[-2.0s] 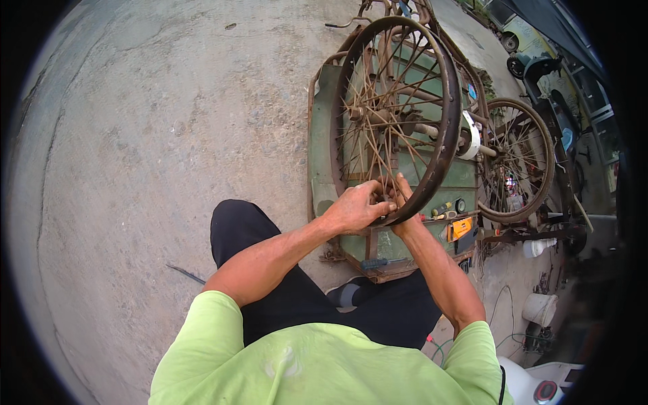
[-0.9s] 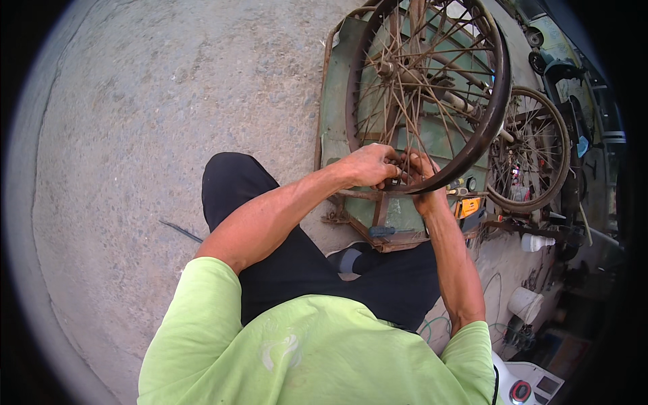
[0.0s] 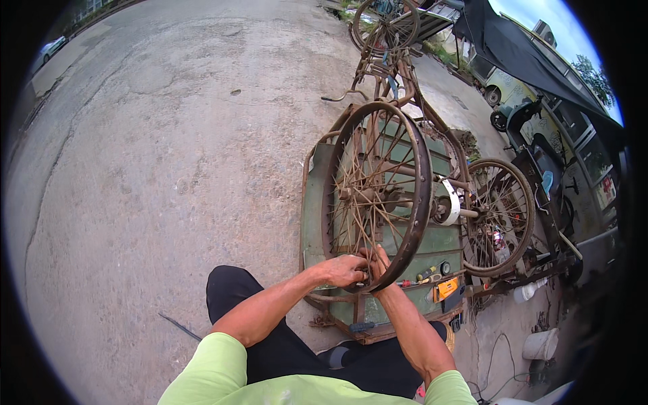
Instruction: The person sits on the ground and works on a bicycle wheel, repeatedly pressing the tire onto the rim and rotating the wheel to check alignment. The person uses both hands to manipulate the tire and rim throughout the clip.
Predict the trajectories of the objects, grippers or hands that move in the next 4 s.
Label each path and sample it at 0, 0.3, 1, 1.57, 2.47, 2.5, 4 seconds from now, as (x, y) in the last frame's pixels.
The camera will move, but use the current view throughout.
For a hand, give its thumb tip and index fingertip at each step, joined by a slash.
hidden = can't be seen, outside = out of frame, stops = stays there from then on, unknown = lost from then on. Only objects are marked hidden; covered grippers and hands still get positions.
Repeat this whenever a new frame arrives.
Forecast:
right hand: (379, 243)/(360, 250) (377, 239)/(357, 247) (381, 240)/(354, 249) (390, 240)/(372, 248) (390, 251)/(373, 256) (390, 251)/(372, 256) (385, 243)/(365, 248)

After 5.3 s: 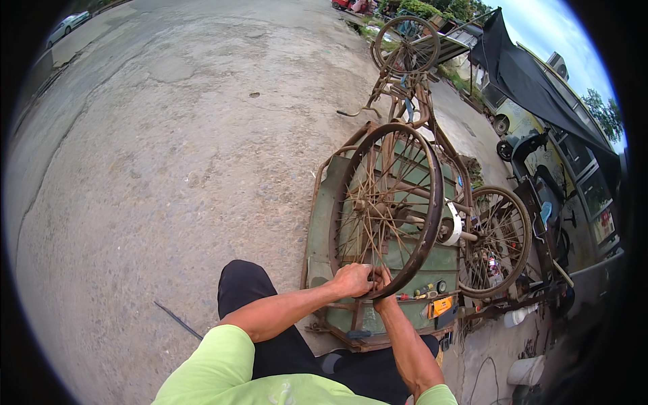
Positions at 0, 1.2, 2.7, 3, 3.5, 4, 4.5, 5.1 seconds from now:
small round spoke wrench: (373, 278) (370, 278) (375, 276) (357, 274) (362, 285) (367, 284) (378, 279) (380, 278)
left hand: (374, 284)/(371, 276) (374, 282)/(371, 278) (379, 269)/(376, 270) (360, 270)/(359, 270) (364, 281)/(360, 281) (370, 280)/(369, 282) (380, 273)/(385, 279) (384, 270)/(384, 266)
right hand: (385, 263)/(370, 267) (388, 250)/(361, 260) (390, 265)/(378, 268) (387, 262)/(376, 270) (386, 270)/(376, 275) (392, 268)/(382, 268) (417, 255)/(399, 251) (420, 251)/(402, 247)

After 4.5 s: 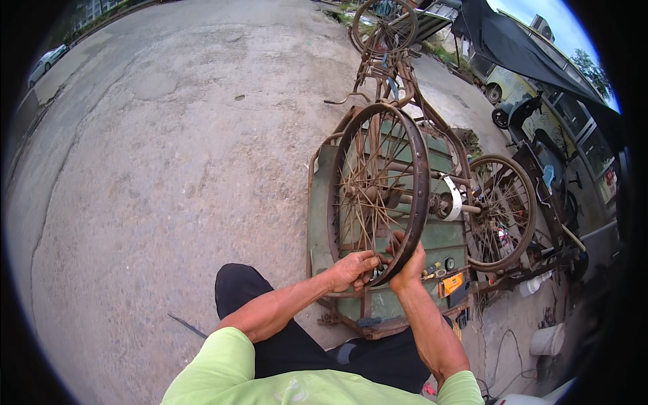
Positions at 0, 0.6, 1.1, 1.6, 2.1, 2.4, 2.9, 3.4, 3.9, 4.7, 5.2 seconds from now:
small round spoke wrench: (379, 264) (381, 263) (384, 260) (370, 269) (365, 268) (365, 269) (364, 269) (360, 269) (364, 270) (368, 269) (373, 267)
left hand: (379, 258)/(386, 263) (383, 254)/(385, 249) (388, 252)/(383, 257) (377, 264)/(367, 263) (369, 267)/(358, 260) (369, 266)/(357, 259) (367, 268)/(357, 273) (363, 264)/(354, 275) (371, 266)/(358, 277) (375, 266)/(364, 269) (376, 267)/(367, 267)
right hand: (416, 235)/(398, 232) (419, 230)/(400, 228) (419, 233)/(400, 229) (403, 251)/(389, 242) (391, 263)/(380, 251) (390, 259)/(378, 250) (370, 236)/(361, 239) (368, 239)/(358, 245) (370, 236)/(361, 246) (370, 238)/(361, 248) (369, 249)/(368, 251)

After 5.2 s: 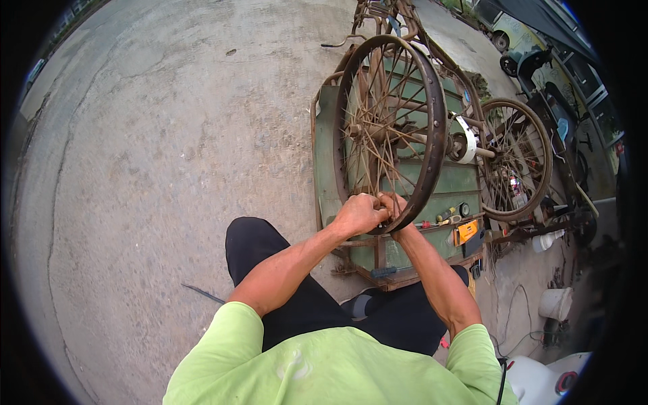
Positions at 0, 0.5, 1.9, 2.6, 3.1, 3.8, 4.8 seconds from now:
left hand: (386, 214)/(377, 213) (386, 207)/(376, 215) (369, 216)/(363, 211) (375, 214)/(365, 210) (376, 214)/(371, 206) (379, 219)/(370, 215) (386, 215)/(379, 214)
right hand: (378, 193)/(376, 195) (388, 199)/(384, 206) (399, 201)/(392, 201) (404, 199)/(394, 199) (406, 199)/(398, 199) (406, 199)/(394, 200) (400, 197)/(392, 201)

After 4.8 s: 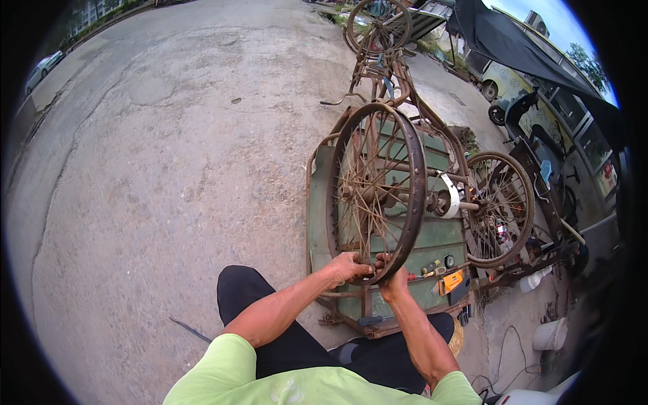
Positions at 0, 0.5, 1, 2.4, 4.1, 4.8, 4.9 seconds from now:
left hand: (374, 268)/(368, 268) (377, 269)/(375, 265) (376, 266)/(372, 268) (372, 272)/(364, 271) (364, 275)/(363, 273) (363, 271)/(353, 267) (364, 272)/(354, 267)
right hand: (387, 252)/(380, 256) (380, 251)/(374, 255) (366, 237)/(351, 249) (377, 237)/(361, 251) (364, 271)/(371, 277) stops

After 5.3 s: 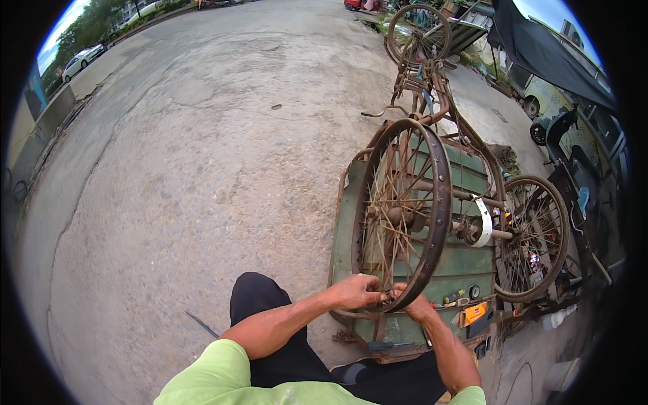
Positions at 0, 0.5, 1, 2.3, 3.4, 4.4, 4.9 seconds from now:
left hand: (385, 298)/(374, 296) (392, 296)/(378, 300) (388, 299)/(380, 298) (390, 285)/(384, 294) (387, 286)/(385, 293) (390, 286)/(384, 289) (391, 287)/(388, 296)
right hand: (390, 291)/(386, 295) (399, 256)/(389, 265) (399, 255)/(382, 266) (397, 262)/(385, 266) stops

